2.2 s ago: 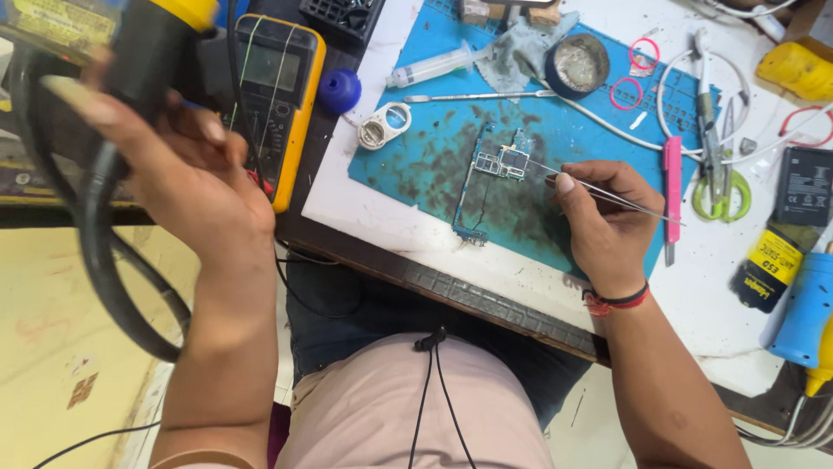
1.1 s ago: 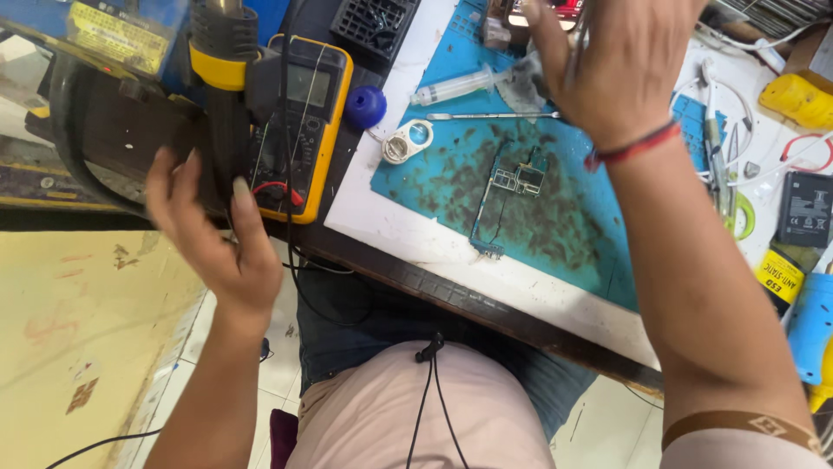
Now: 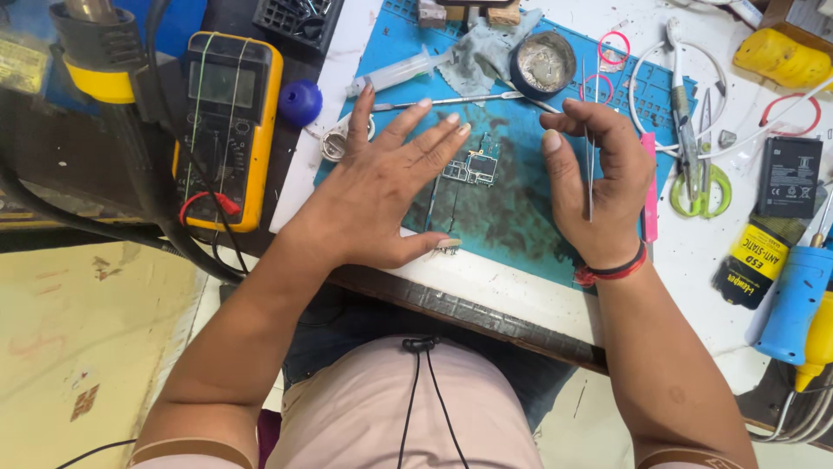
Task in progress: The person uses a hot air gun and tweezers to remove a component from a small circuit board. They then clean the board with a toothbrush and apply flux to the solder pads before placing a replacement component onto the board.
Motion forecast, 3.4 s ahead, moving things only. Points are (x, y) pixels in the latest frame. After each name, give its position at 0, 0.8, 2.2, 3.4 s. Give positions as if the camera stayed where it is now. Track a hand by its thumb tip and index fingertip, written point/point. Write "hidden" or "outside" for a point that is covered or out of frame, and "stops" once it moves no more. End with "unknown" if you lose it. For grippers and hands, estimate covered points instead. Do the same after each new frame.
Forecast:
metal tweezers: (588, 146) (582, 137) (528, 39) (561, 12)
small phone circuit board: (466, 169) (451, 158) stops
left hand: (450, 246)/(461, 124) (473, 257)/(443, 119) (477, 249)/(440, 115) (474, 246)/(440, 113)
right hand: (554, 136)/(572, 111) (542, 130)/(556, 101) (485, 10)/outside (510, 9)/outside

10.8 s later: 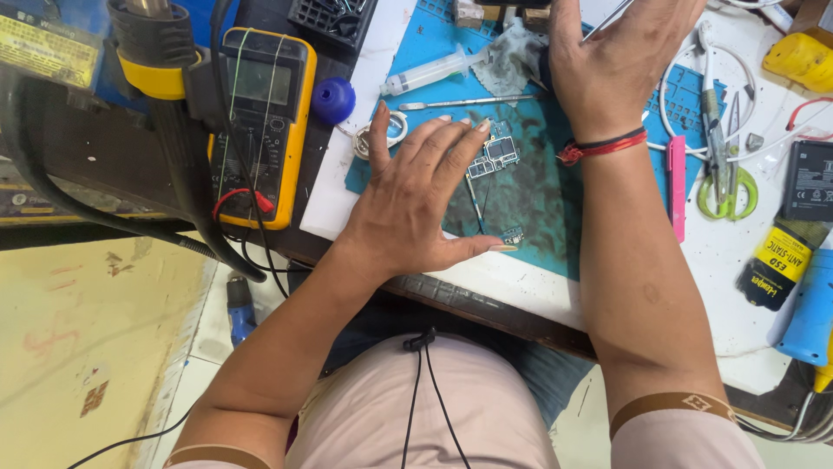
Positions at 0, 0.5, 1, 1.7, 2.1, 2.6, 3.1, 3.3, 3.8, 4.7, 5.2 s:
metal tweezers: hidden hidden (638, 37) (606, 142) (651, 118) (625, 112) (639, 112) (641, 111) (629, 109) (608, 187) (578, 207)
left hand: (501, 251)/(478, 127) (502, 253)/(480, 127) (450, 253)/(436, 201) (459, 159)/(433, 94) (503, 203)/(483, 135) (504, 207)/(485, 143) (507, 208)/(484, 145) (506, 209)/(482, 146) (506, 209)/(484, 146) (495, 201)/(474, 149) (483, 196)/(475, 164)

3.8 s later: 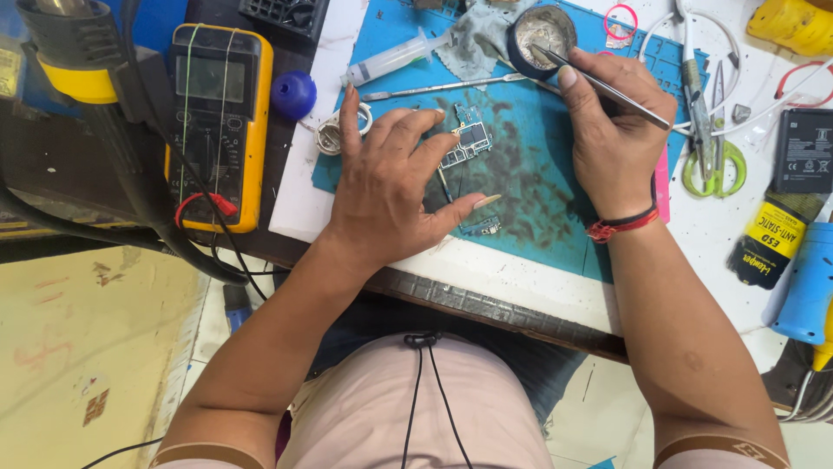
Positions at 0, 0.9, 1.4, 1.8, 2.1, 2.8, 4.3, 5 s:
metal tweezers: (604, 87) (587, 172) (557, 195) (552, 199) (547, 198) (545, 202) hidden (559, 153)
left hand: (482, 204)/(453, 139) (469, 196)/(443, 143) (457, 191)/(445, 159) (457, 190)/(447, 160) (456, 191)/(447, 159) (456, 189)/(447, 159) (460, 191)/(451, 163) (460, 158)/(450, 115)
right hand: (565, 77)/(574, 55) (550, 165)/(541, 146) (520, 186)/(524, 174) (517, 191)/(520, 177) (512, 192)/(514, 176) (511, 195)/(514, 182) unknown

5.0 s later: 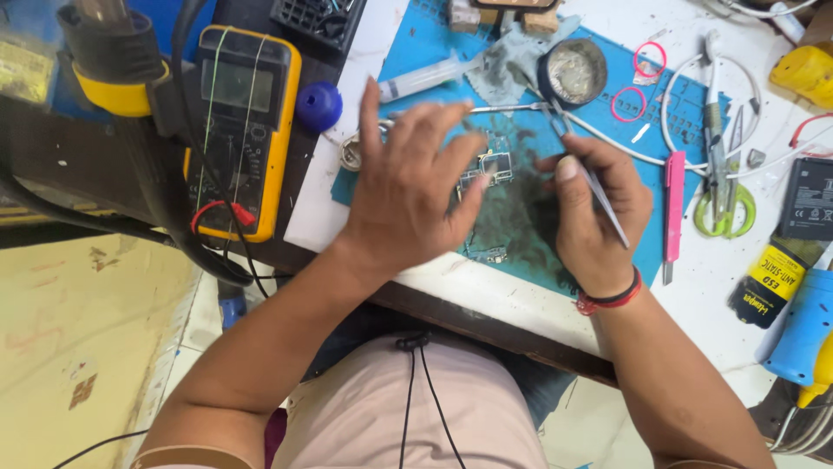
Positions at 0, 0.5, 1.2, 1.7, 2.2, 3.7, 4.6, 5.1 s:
metal tweezers: (588, 176) (583, 196) (588, 211) (580, 213) (584, 217) (666, 166) (666, 139) (666, 139)
white-headed toothbrush: (713, 125) (713, 125) (713, 125) (713, 125) (713, 125) hidden (527, 90) (544, 194)
right hand: (567, 163)/(567, 144) (557, 180)/(563, 160) (533, 200)/(546, 191) (536, 203)/(540, 195) (533, 206)/(541, 201) (704, 150)/(696, 127) (522, 109)/(526, 80) (544, 206)/(554, 192)

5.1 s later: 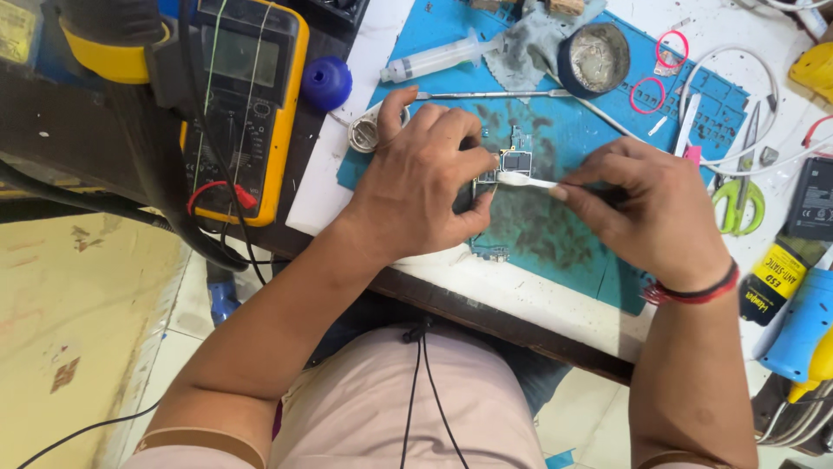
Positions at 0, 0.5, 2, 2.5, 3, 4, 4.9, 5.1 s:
white-headed toothbrush: (560, 189) (554, 195) hidden (574, 173) (548, 204) (556, 208) (560, 202) (559, 201)
left hand: (484, 201)/(484, 173) (487, 202)/(485, 175) (485, 203)/(486, 172) (483, 204)/(487, 168) (485, 208)/(491, 178) (584, 7)/outside (549, 46)/outside (545, 108)/(538, 14)

